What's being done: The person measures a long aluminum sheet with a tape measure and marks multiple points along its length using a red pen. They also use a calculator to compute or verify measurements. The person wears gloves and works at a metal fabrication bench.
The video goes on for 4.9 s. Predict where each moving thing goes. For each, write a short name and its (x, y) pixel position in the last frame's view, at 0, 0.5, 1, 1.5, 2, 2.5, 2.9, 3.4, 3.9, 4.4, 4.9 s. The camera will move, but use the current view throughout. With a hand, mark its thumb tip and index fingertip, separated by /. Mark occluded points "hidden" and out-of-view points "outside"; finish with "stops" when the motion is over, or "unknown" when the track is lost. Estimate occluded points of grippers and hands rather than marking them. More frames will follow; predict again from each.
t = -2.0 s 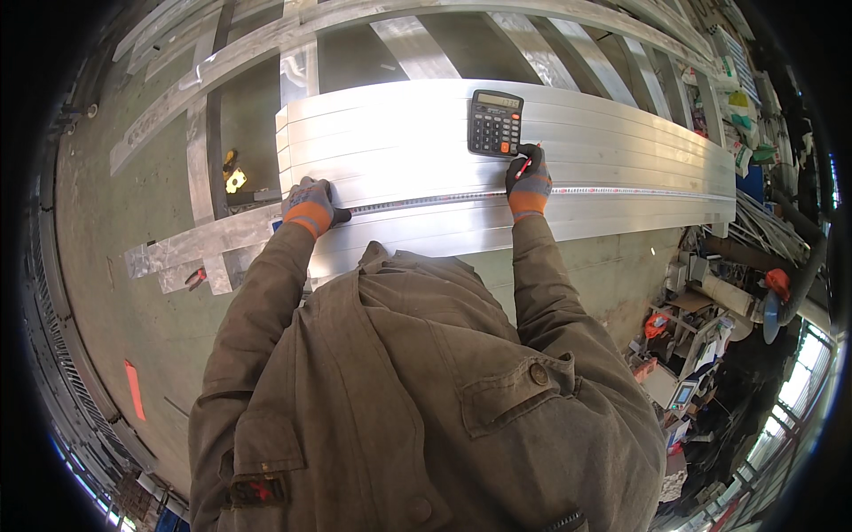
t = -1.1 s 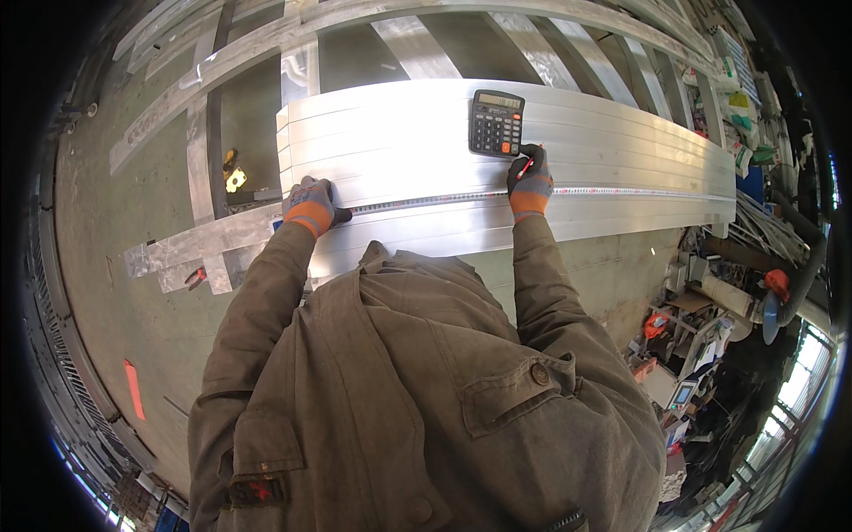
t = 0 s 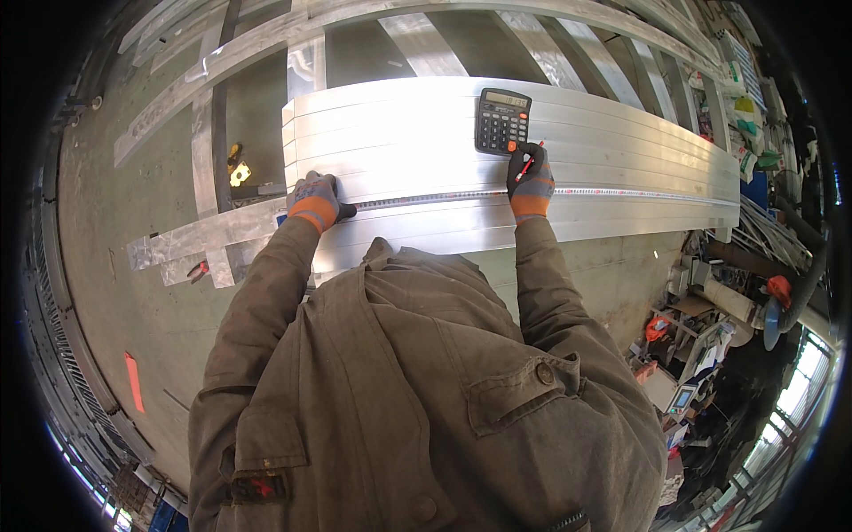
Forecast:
red pen: (530, 162) (529, 166) (502, 182) (528, 163) (451, 191) (450, 190) (450, 190) (524, 166) (497, 181) (422, 230) (413, 232)
right hand: (517, 150)/(522, 146) (517, 155)/(521, 150) (494, 171)/(498, 162) (516, 159)/(519, 150) (430, 199)/(442, 180) (430, 201)/(441, 179) (432, 200)/(442, 179) (510, 167)/(519, 152) (487, 175)/(490, 160) (407, 226)/(405, 215) (399, 226)/(399, 219)

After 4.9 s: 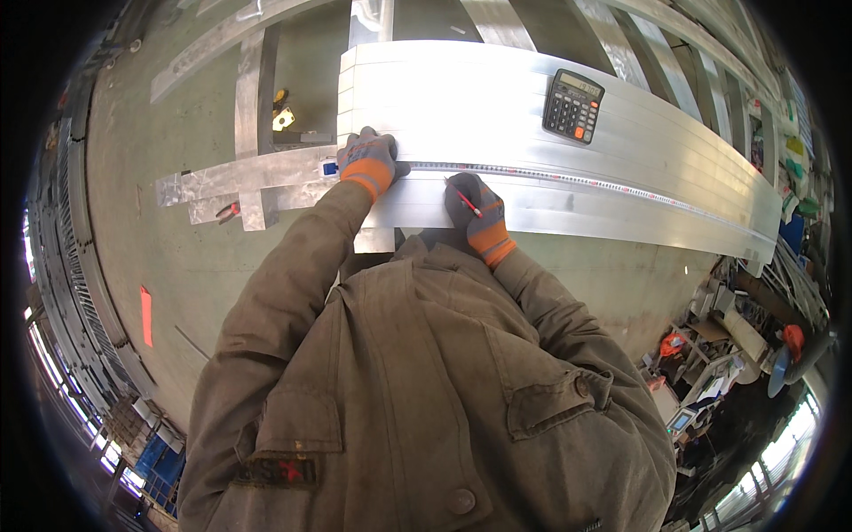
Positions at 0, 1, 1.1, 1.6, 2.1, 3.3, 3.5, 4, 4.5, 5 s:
red pen: (466, 201) (454, 191) (454, 192) (453, 191) (454, 189) (562, 173) (468, 203) (420, 201) (413, 198) (415, 195)
left hand: (406, 170)/(388, 160) (411, 170)/(392, 160) (411, 170)/(393, 160) (410, 169)/(392, 159) (412, 169)/(392, 160) (387, 223)/(378, 177) (387, 231)/(380, 175) (380, 229)/(382, 172) (373, 217)/(378, 171) (379, 223)/(390, 175)
right hand: (452, 192)/(453, 185) (436, 183)/(439, 177) (435, 183)/(438, 178) (435, 185)/(437, 176) (436, 181)/(439, 177) (551, 159)/(558, 145) (456, 186)/(453, 166) (407, 197)/(410, 186) (399, 190)/(402, 183) (398, 187)/(403, 183)

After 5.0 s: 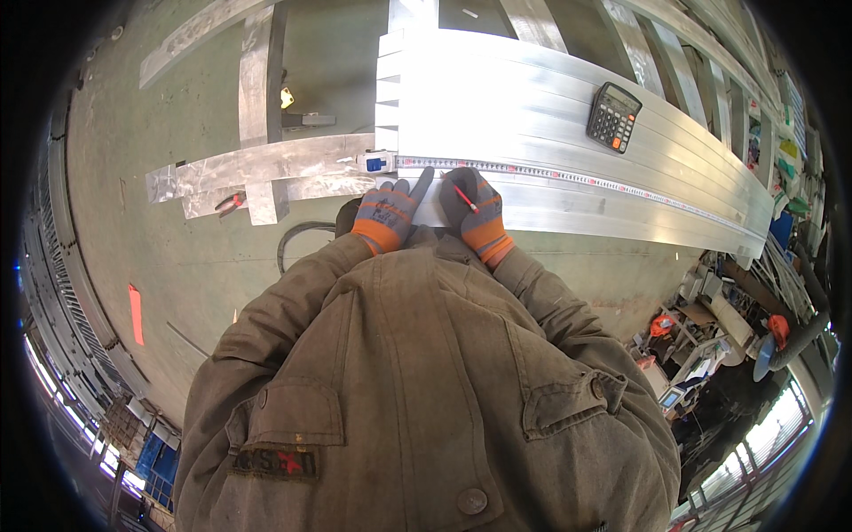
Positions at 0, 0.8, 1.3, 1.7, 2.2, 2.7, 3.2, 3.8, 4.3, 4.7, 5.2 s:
red pen: (463, 196) (462, 193) (461, 192) (464, 190) (469, 191) (610, 181) (613, 170) (498, 184) (498, 187) (506, 193) (558, 166)
right hand: (445, 186)/(450, 182) (442, 185)/(448, 179) (440, 187)/(448, 177) (443, 185)/(448, 179) (452, 184)/(448, 172) (602, 172)/(612, 159) (603, 165)/(613, 150) (497, 190)/(487, 168) (499, 191)/(489, 170) (509, 184)/(500, 162) (571, 152)/(567, 135)

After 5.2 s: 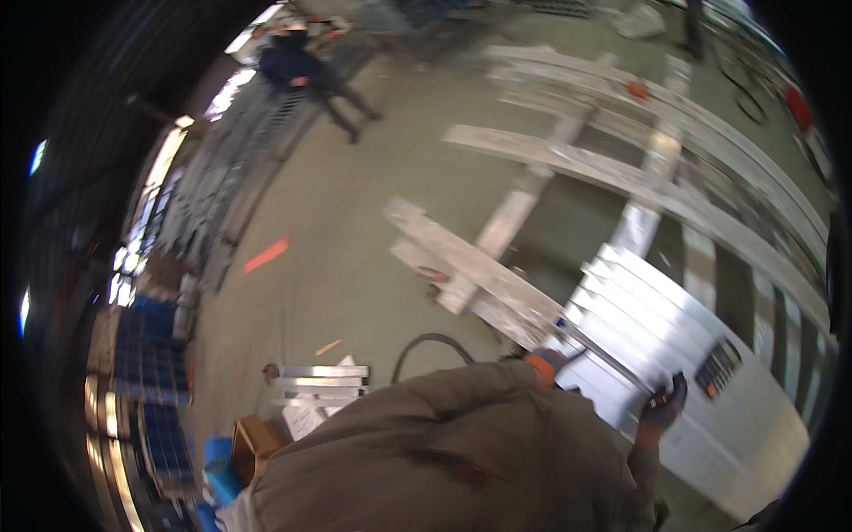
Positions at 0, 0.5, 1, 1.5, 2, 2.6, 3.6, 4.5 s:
red pen: (662, 396) (698, 419) (695, 412) (703, 405) (718, 382) (741, 367) (722, 386) (733, 383)
left hand: (554, 379)/(582, 345) (539, 378)/(574, 338) (537, 379)/(572, 336) (535, 377)/(570, 336) (533, 375)/(567, 337) (540, 386)/(557, 348) (518, 386)/(533, 348) (534, 382)/(539, 350)
right hand: (676, 388)/(680, 374) (697, 412)/(707, 408) (696, 406)/(705, 399) (705, 396)/(718, 387) (710, 377)/(726, 367) (738, 354)/(739, 350) (711, 380)/(726, 373) (732, 367)/(734, 362)

